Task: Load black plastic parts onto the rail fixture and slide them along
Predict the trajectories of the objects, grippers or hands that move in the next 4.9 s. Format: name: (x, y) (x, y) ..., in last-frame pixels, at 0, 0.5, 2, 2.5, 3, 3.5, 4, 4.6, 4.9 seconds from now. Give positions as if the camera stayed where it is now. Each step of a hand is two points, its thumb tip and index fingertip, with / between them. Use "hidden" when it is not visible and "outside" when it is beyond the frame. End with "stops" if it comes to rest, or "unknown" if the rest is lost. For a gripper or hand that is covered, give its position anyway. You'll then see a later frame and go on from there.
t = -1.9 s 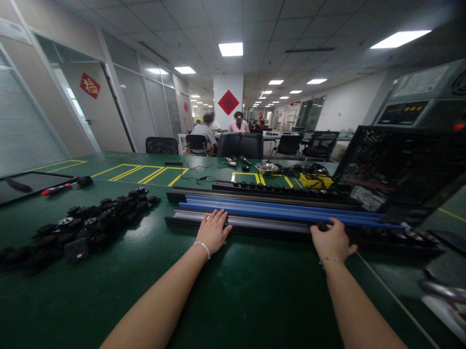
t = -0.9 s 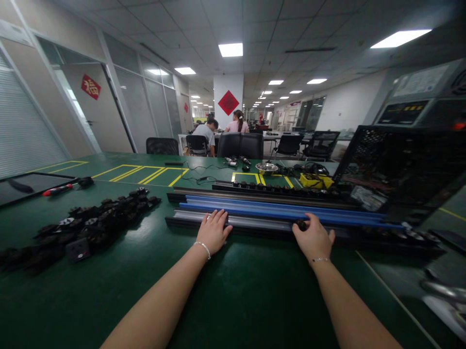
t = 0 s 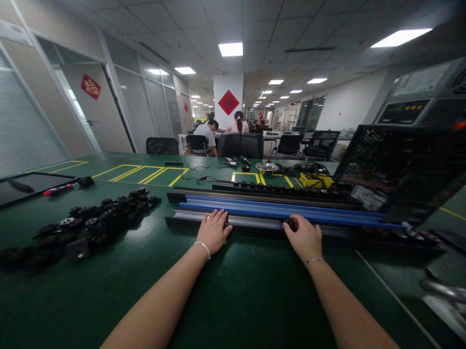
small black plastic part: (292, 224) (287, 224) (275, 223) (275, 223) (273, 222) (266, 222) (262, 222) (260, 221) (258, 221)
right hand: (286, 223)/(290, 219) (284, 224)/(285, 219) (278, 226)/(276, 219) (278, 226)/(276, 218) (278, 226)/(274, 218) (273, 228)/(268, 219) (270, 231)/(264, 220) (268, 233)/(265, 221) (266, 234)/(264, 222)

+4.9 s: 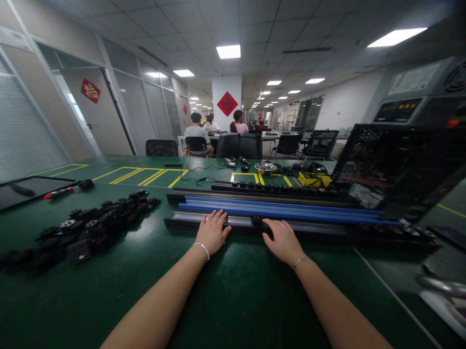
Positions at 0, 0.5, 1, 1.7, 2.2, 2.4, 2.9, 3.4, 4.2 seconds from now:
small black plastic part: (256, 221) (252, 221) (250, 221) (244, 218) (241, 218) (238, 219) (230, 217) (222, 216) (213, 215)
left hand: (229, 227)/(227, 215) (233, 233)/(234, 218) (251, 247)/(251, 218) (256, 245)/(254, 220) (250, 242)/(250, 220) (247, 240)/(247, 219) (238, 239)/(238, 218) (229, 237)/(231, 218) (220, 235)/(221, 217)

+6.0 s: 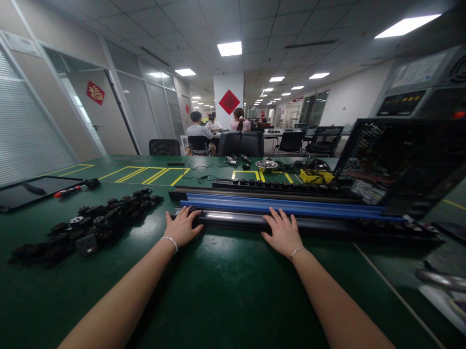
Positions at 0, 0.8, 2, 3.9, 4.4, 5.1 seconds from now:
small black plastic part: (192, 210) (181, 209) (145, 204) hidden hidden hidden
small black plastic part: hidden hidden hidden hidden (354, 225) (338, 223)

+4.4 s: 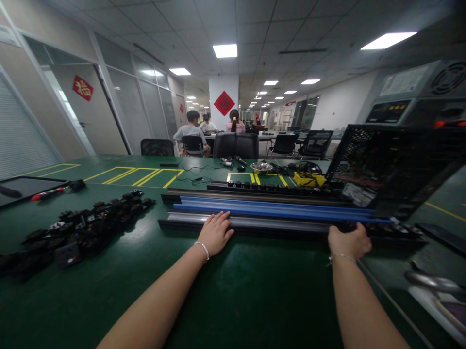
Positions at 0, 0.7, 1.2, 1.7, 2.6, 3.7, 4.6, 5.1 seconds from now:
small black plastic part: (347, 228) (332, 226) (327, 225) (321, 223) (308, 222) (296, 222) (287, 221) (284, 221)
right hand: (332, 227)/(354, 223) (326, 225)/(341, 219) (319, 225)/(329, 220) (315, 224)/(324, 220) (302, 223)/(309, 218) (291, 222)/(295, 215) (284, 221)/(288, 214) (281, 222)/(284, 214)

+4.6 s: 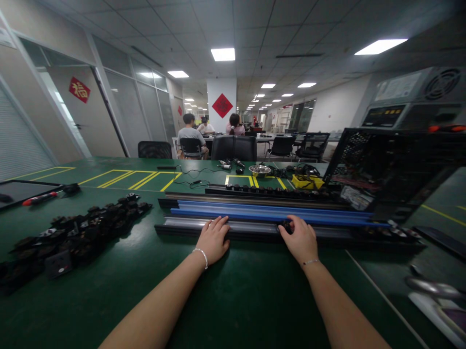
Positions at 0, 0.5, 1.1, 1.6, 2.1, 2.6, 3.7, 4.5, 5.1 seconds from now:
small black plastic part: (286, 226) (283, 226) (277, 226) (270, 226) (265, 225) (261, 226) (251, 225) (241, 225) (240, 224)
right hand: (283, 226)/(287, 218) (280, 227)/(283, 218) (277, 228)/(278, 219) (275, 231)/(273, 221) (272, 232)/(269, 223) (270, 234)/(266, 225) (260, 240)/(255, 223) (253, 247)/(247, 222) (254, 245)/(251, 221)

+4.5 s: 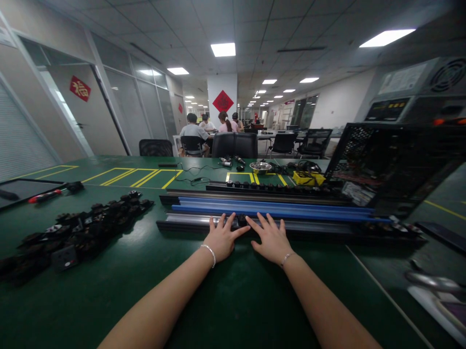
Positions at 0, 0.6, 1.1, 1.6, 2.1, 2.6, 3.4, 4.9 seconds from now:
small black plastic part: (242, 221) (240, 220) (234, 218) (225, 217) (217, 216) (208, 215) (194, 215) (177, 213)
left hand: (233, 243)/(248, 226) (242, 239)/(249, 220) (235, 238)/(243, 220) (224, 237)/(233, 218) (217, 236)/(225, 218) (207, 235)/(215, 218) (194, 233)/(202, 217) (178, 232)/(185, 216)

